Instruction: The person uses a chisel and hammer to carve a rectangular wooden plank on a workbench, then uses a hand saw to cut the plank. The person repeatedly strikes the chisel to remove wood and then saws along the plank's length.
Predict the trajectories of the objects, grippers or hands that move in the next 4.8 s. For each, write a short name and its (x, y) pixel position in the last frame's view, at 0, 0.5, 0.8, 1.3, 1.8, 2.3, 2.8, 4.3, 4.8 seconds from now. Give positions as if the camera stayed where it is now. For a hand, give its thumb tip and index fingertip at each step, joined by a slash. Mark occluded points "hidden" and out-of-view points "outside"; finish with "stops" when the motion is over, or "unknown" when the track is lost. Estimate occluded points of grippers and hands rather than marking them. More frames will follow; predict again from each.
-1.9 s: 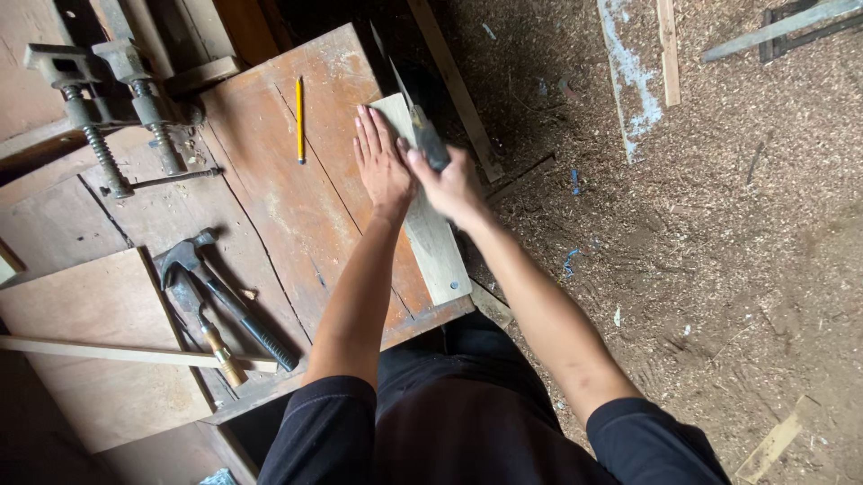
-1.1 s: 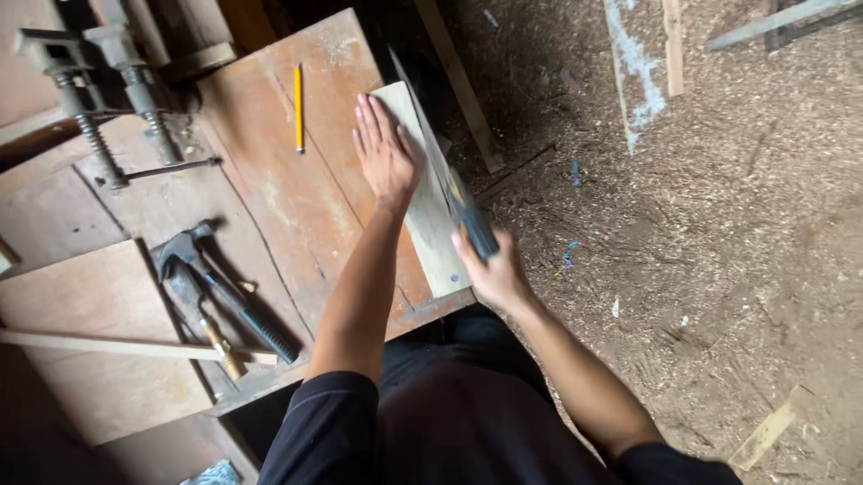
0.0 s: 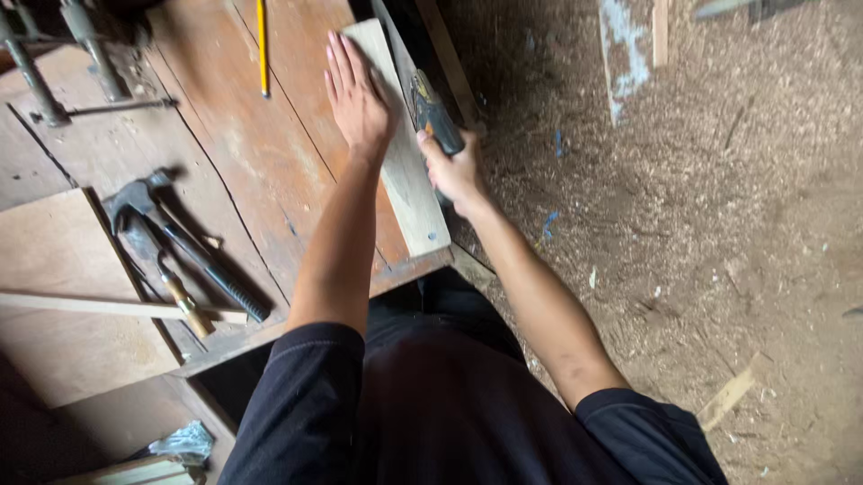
hand saw with black handle: (419, 89) (407, 76) (398, 63) (403, 50) (401, 72) (430, 141) (440, 157) (403, 84) (392, 51)
left hand: (369, 73)/(341, 39) (365, 72)/(332, 34) (367, 75)/(335, 37) (372, 72)/(340, 30) (372, 69)/(339, 30) (370, 69)/(335, 28) (373, 66)/(340, 26) (362, 64)/(330, 25) (361, 60)/(329, 20)
right hand: (423, 148)/(435, 152) (408, 124)/(412, 138) (401, 134)/(409, 153) (407, 89)/(411, 102) (404, 130)/(412, 145) (439, 201)/(443, 216) (445, 215)/(448, 233) (403, 145)/(412, 166) (384, 108)/(394, 123)

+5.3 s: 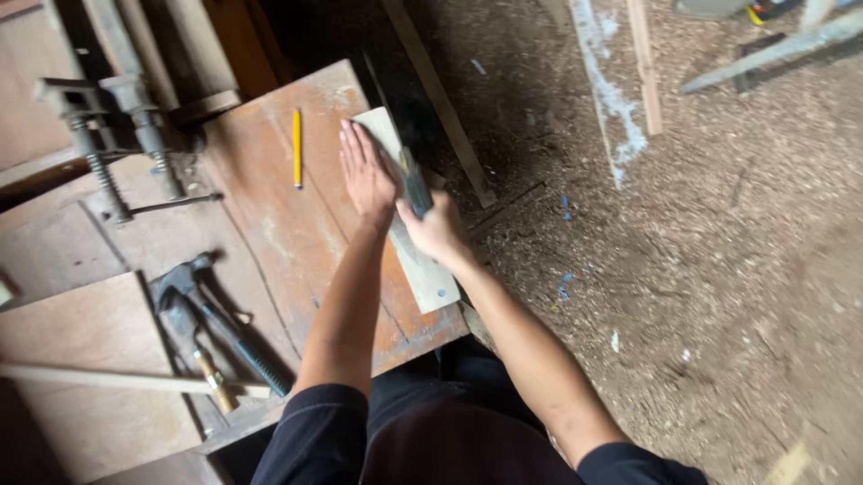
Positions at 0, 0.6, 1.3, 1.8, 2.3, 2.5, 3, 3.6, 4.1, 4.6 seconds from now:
hand saw with black handle: (405, 159) (405, 149) (409, 157) (408, 143) (410, 169) (409, 147) (406, 134) (405, 156) (416, 184) (439, 212)
pale rectangular wooden plank with a screw: (402, 220) (403, 207) (402, 210) (407, 211) (400, 202) (404, 206) (407, 213) (404, 222) (405, 204) (403, 202)
right hand: (405, 206)/(413, 222) (409, 200)/(420, 219) (409, 202)/(417, 218) (412, 189)/(419, 204) (420, 220)/(432, 236) (411, 200)/(455, 188) (400, 172)/(418, 178) (396, 192)/(409, 206) (416, 235)/(426, 254) (439, 264)/(449, 285)

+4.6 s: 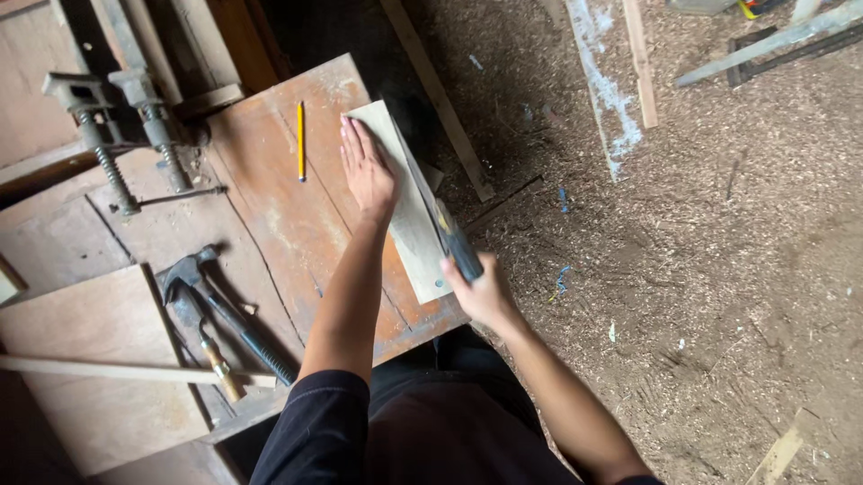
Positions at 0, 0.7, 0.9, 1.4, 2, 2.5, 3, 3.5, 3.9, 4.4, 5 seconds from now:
hand saw with black handle: (440, 213) (425, 203) (430, 220) (435, 205) (438, 186) (401, 173) (408, 189) (414, 188) (412, 176) (413, 181) (411, 188)
pale rectangular wooden plank with a screw: (403, 203) (417, 249) (415, 247) (418, 241) (422, 246) (406, 240) (402, 231) (405, 230) (406, 221) (406, 222) (397, 230)
left hand: (376, 148)/(354, 121) (406, 211)/(381, 180) (405, 213)/(379, 180) (403, 208)/(381, 174) (420, 206)/(391, 174) (393, 195)/(375, 168) (394, 196)/(374, 164) (392, 190)/(372, 160) (400, 192)/(367, 165) (397, 197)/(380, 160) (375, 222)/(326, 195)
right hand: (441, 264)/(451, 284) (422, 246)/(429, 256) (421, 253)/(435, 269) (429, 243)/(442, 260) (427, 216)/(432, 227) (386, 196)/(388, 193) (401, 225)/(414, 239) (405, 219)/(418, 239) (407, 204)/(418, 218) (408, 219)/(422, 232) (401, 218)/(415, 231)

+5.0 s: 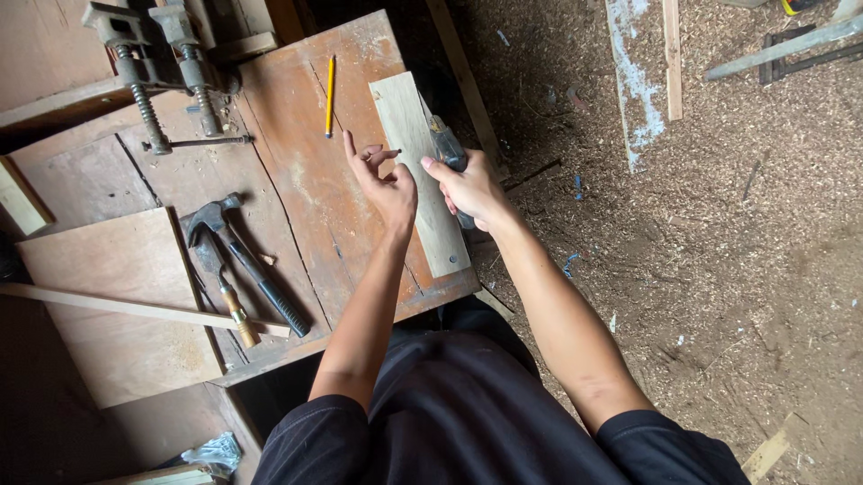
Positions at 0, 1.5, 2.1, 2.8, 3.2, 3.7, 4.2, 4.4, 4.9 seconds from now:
hand saw with black handle: (438, 131) (434, 123) (435, 130) (449, 134) (430, 105) (431, 115) (429, 97) (452, 144) (441, 126)
left hand: (396, 169)/(349, 136) (360, 155)/(393, 120) (358, 151)/(398, 124) (423, 152)/(403, 119) (425, 154)/(403, 121) (421, 152)/(404, 119) (428, 157)/(405, 122) (426, 160)/(403, 118) (422, 154)/(403, 121)
right hand: (425, 162)/(438, 177) (419, 164)/(423, 165) (421, 170)/(422, 162) (451, 177)/(458, 193) (421, 137)/(425, 152) (425, 155)/(427, 165) (420, 126)/(426, 140) (454, 190)/(468, 192) (441, 171)/(450, 181)

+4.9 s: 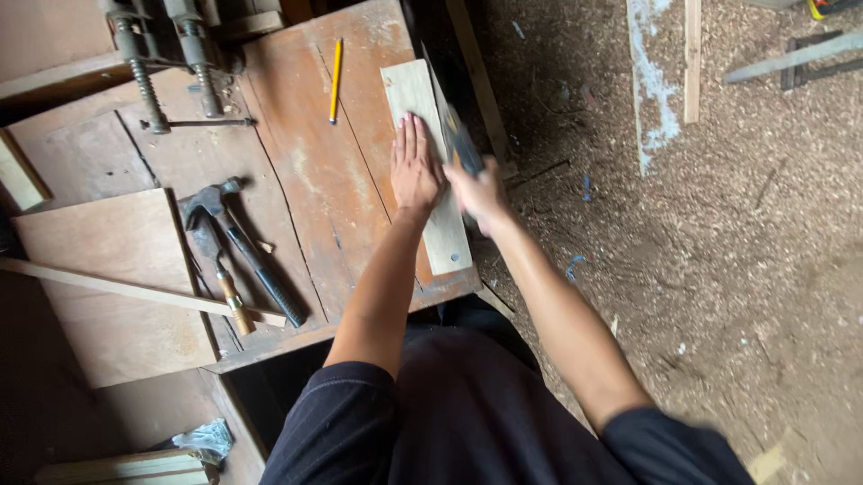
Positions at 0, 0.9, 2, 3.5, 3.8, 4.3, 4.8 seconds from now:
hand saw with black handle: (454, 127) (480, 146) (479, 170) (469, 133) (479, 136) (482, 192) (478, 170)
pale rectangular wooden plank with a screw: (433, 170) (447, 171) (447, 169) (442, 163) (445, 152) (448, 161) (446, 152)
left hand: (432, 152)/(416, 118) (442, 158)/(434, 119) (440, 151)/(429, 109) (439, 149)/(427, 107) (439, 142)/(428, 105) (437, 144)/(433, 103) (434, 149)/(426, 107)
right hand: (451, 172)/(460, 183) (475, 186)/(481, 197) (474, 219)/(478, 228) (459, 180)/(470, 185) (477, 191)/(487, 207) (475, 250)/(483, 265) (469, 227)/(478, 244)

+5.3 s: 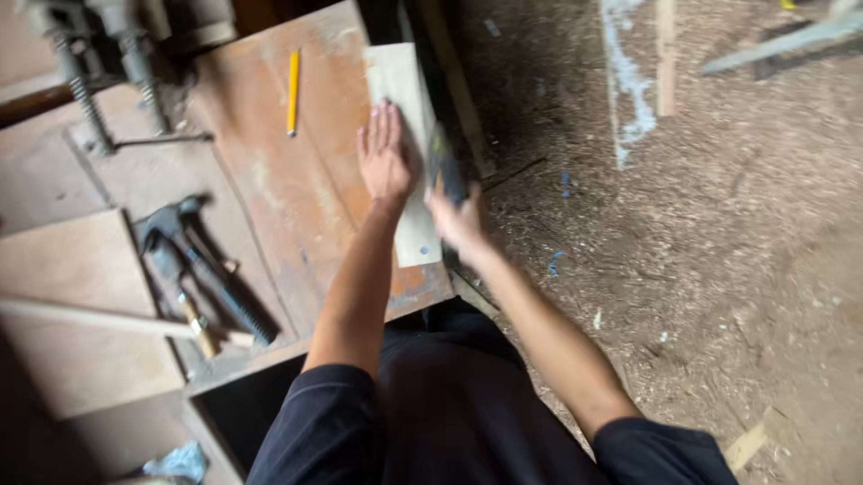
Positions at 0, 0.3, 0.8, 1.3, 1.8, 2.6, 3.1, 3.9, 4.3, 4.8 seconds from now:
hand saw with black handle: (438, 140) (448, 135) (400, 141) (410, 113) (419, 78) (414, 67) (411, 46) (492, 125) (475, 143) (446, 175)
pale rectangular wooden plank with a screw: (411, 156) (416, 150) (391, 167) (398, 148) (404, 116) (407, 112) (411, 107) (400, 146) (401, 173) (403, 162)
left hand: (402, 141)/(392, 103) (406, 137)/(396, 97) (391, 152)/(370, 120) (392, 125)/(372, 93) (402, 98)/(377, 62) (408, 92)/(370, 67) (404, 81)/(364, 57) (411, 133)/(368, 97) (405, 158)/(370, 128) (393, 141)/(370, 113)
right hand: (430, 197)/(439, 205) (440, 190)/(446, 203) (385, 200)/(395, 214) (405, 160)/(414, 174) (414, 136)/(425, 152) (424, 129)/(435, 140) (422, 115)/(434, 127) (498, 181)/(501, 191) (480, 197)/(489, 209) (447, 237)/(452, 247)

